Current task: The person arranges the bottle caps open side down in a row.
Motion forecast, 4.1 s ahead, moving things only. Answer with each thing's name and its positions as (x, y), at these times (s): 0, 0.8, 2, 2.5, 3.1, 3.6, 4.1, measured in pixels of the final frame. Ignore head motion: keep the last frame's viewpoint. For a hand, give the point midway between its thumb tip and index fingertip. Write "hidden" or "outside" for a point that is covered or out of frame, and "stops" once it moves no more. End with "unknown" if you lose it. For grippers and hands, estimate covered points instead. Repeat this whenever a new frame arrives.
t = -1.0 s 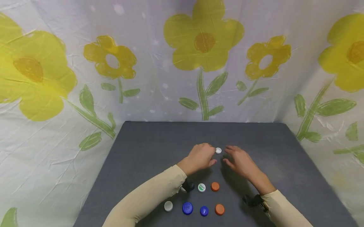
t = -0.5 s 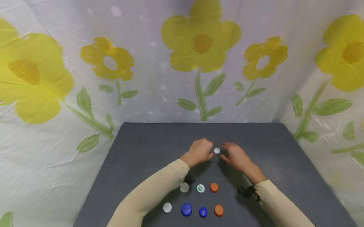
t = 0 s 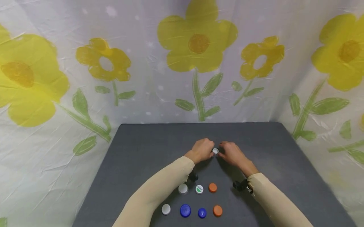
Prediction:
white bottle cap with gray print: (215, 151) (216, 152) (218, 159) (214, 173) (214, 178) (211, 173) (212, 175)
left hand: (208, 151) (210, 152) (212, 159) (207, 175) stops
right hand: (215, 150) (215, 152) (216, 159) (210, 173) (208, 178) (210, 174) (210, 175)

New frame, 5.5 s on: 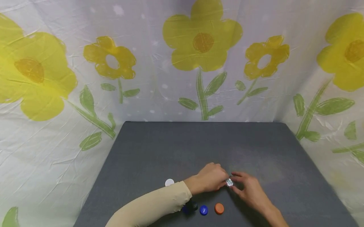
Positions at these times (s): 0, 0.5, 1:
left hand: (223, 181) (221, 184) (217, 175)

